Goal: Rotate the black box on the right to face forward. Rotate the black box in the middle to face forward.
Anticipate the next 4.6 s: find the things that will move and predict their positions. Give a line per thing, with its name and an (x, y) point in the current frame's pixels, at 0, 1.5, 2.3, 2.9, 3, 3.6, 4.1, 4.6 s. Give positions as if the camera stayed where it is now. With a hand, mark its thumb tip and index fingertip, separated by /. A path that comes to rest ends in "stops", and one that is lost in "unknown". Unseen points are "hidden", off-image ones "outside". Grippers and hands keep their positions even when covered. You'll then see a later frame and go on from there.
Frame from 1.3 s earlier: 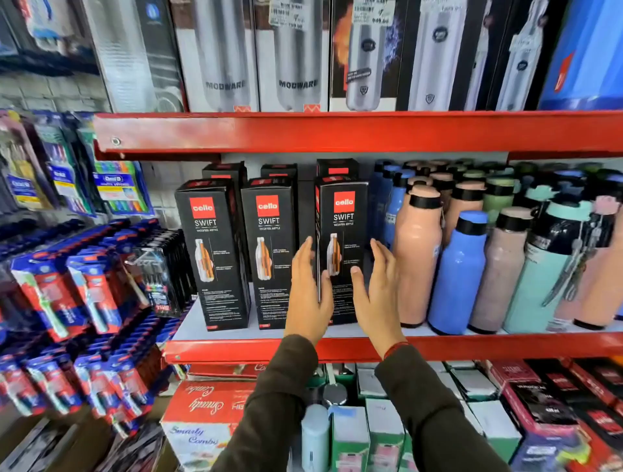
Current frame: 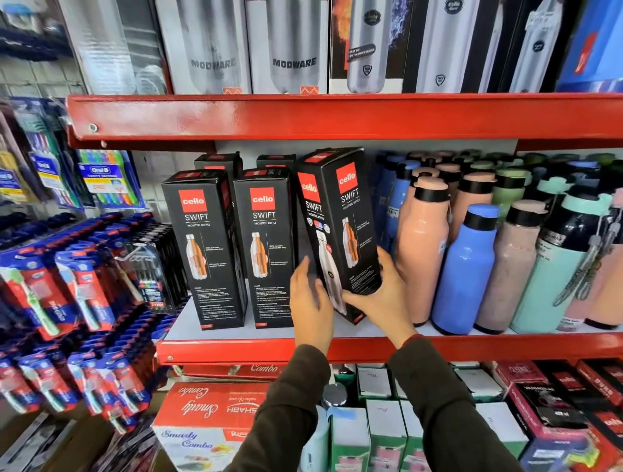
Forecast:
black Cello Swift bottle box: (269, 248) (269, 248) (269, 248) (272, 246) (275, 244) (276, 238) (269, 238) (271, 248)
left hand: (316, 280)/(308, 258) (325, 296)/(317, 268) (285, 286)/(277, 265) (254, 290)/(248, 277) (255, 289)/(250, 275) (236, 286)/(251, 272) (251, 291)/(246, 275) (252, 301)/(247, 281)
right hand: (339, 293)/(364, 246) (354, 293)/(363, 258) (318, 285)/(323, 273) (293, 293)/(294, 279) (292, 295)/(294, 279) (263, 299)/(294, 268) (276, 298)/(301, 255) (283, 300)/(294, 265)

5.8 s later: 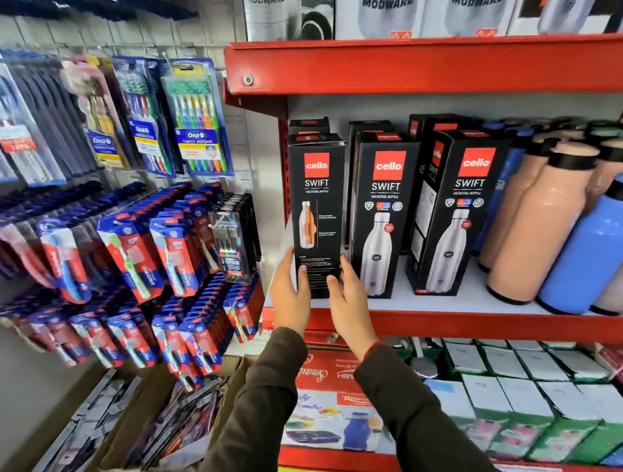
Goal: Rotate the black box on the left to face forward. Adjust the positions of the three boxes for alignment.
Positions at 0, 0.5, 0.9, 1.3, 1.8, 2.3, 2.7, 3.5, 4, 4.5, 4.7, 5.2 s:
black Cello Swift bottle box: (317, 217) (310, 214) (314, 208) (300, 211) (303, 217) (306, 217) (305, 218) (302, 226) stops
left hand: (303, 267)/(293, 247) (293, 260)/(291, 243) (281, 259)/(292, 250) (278, 260)/(285, 245) (283, 266)/(283, 250) (286, 267)/(285, 250) (285, 265)/(285, 252) (281, 281)/(277, 267) (365, 273)/(351, 242) (358, 263)/(351, 256) (359, 270)/(352, 264) (362, 280)/(350, 268)
right hand: (330, 277)/(337, 254) (314, 285)/(333, 251) (298, 281)/(333, 245) (300, 281)/(333, 234) (318, 278)/(328, 237) (322, 278)/(329, 242) (324, 265)/(328, 244) (333, 275)/(331, 260) (394, 263)/(405, 245) (397, 265)/(398, 255) (401, 273)/(399, 261) (407, 281)/(402, 268)

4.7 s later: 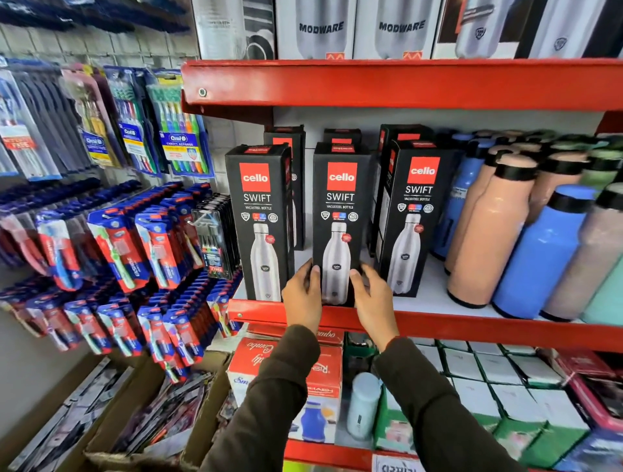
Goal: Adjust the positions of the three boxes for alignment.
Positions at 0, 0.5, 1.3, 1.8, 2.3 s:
black Cello Swift bottle box: (412, 221) (412, 221) (410, 220) (411, 224) (421, 232)
left hand: (315, 267)/(313, 261) (314, 275)/(308, 265) (393, 269)/(372, 254) (384, 270)/(382, 266) (389, 285)/(385, 278)
right hand: (354, 271)/(356, 260) (357, 278)/(357, 267) (424, 268)/(432, 257) (425, 272)/(424, 265) (435, 287)/(430, 279)

